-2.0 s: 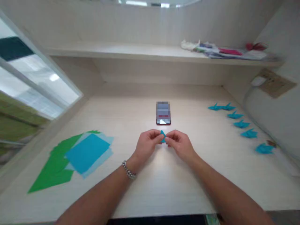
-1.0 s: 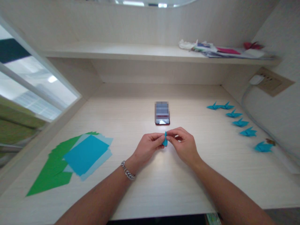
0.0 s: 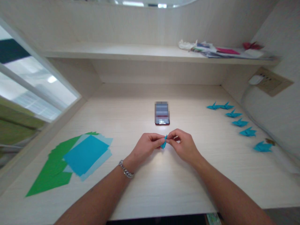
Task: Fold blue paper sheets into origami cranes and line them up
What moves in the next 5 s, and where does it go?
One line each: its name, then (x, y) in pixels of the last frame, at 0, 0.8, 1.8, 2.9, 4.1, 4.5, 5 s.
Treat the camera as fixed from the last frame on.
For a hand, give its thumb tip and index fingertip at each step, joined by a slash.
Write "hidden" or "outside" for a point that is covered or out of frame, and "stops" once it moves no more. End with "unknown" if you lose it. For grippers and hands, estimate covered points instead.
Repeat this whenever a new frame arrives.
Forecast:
blue origami crane: (164, 142) (164, 143) (164, 137) (164, 136) (165, 137) stops
left hand: (167, 140)/(168, 140) (166, 140)/(167, 141) (166, 137)/(165, 135) (166, 137)/(165, 136) (167, 138)/(167, 135) (166, 138)/(163, 137) (167, 137)/(166, 139)

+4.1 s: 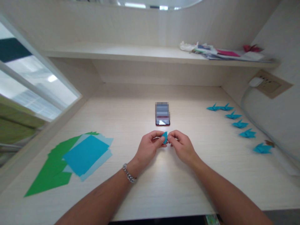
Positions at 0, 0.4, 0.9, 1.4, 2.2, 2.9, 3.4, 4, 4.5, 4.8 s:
left hand: (167, 138)/(167, 135) (167, 139)/(163, 137) (167, 137)/(166, 140) (164, 136)/(160, 134) (164, 137)/(164, 139) (165, 138)/(165, 146) (166, 137)/(166, 144) (165, 135)/(164, 140) (168, 137)/(166, 146) (166, 136)/(165, 143)
right hand: (169, 136)/(168, 139) (168, 135)/(168, 138) (168, 135)/(168, 139) (170, 135)/(170, 133) (168, 139)/(165, 139) (167, 139)/(168, 143) (170, 134)/(171, 140) (172, 132)/(172, 138) (168, 137)/(171, 141) (170, 134)/(172, 139)

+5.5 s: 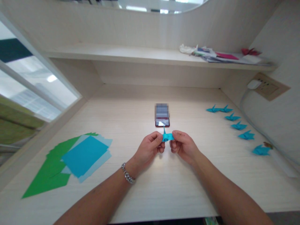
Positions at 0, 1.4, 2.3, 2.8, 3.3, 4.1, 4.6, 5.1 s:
blue origami crane: (166, 137) (168, 134) (170, 128) (170, 129) (185, 121) (215, 115) stops
left hand: (164, 136)/(162, 143) (156, 130)/(158, 138) (163, 135)/(162, 139) (164, 136)/(164, 141) (165, 138)/(165, 143) (170, 137)/(168, 142) (167, 139)/(166, 142) (167, 138)/(167, 142)
right hand: (172, 132)/(174, 140) (173, 131)/(175, 136) (171, 133)/(174, 132) (173, 133)/(173, 133) (189, 123)/(188, 125) (217, 116)/(217, 117) (220, 117)/(218, 118) (221, 118)/(219, 118)

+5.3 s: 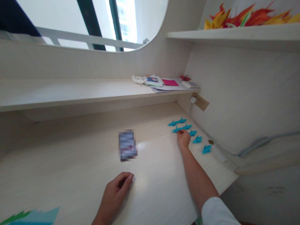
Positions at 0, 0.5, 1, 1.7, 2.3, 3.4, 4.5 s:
blue paper sheet: (29, 223) (29, 223) (29, 223) outside outside (131, 196) (133, 194)
left hand: (133, 177)/(135, 180) (133, 178)/(134, 180) (133, 179)/(135, 179) outside outside (123, 201)/(124, 197) (130, 189)/(125, 178)
right hand: (180, 132)/(179, 131) (179, 132)/(180, 132) (172, 148)/(171, 153) (166, 161)/(169, 160) (167, 161)/(169, 159) (142, 180)/(145, 178) (147, 173)/(147, 174)

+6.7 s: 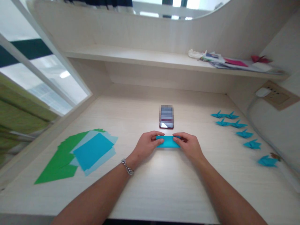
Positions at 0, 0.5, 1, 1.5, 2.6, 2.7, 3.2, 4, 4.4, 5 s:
blue paper sheet: (168, 142) (168, 143) (168, 143) (166, 149) (167, 153) stops
left hand: (164, 141)/(165, 136) (164, 142)/(165, 136) (164, 141)/(166, 136) (166, 143)/(167, 144) (169, 145)/(169, 145) (169, 145)/(169, 145) (169, 144)/(170, 144) stops

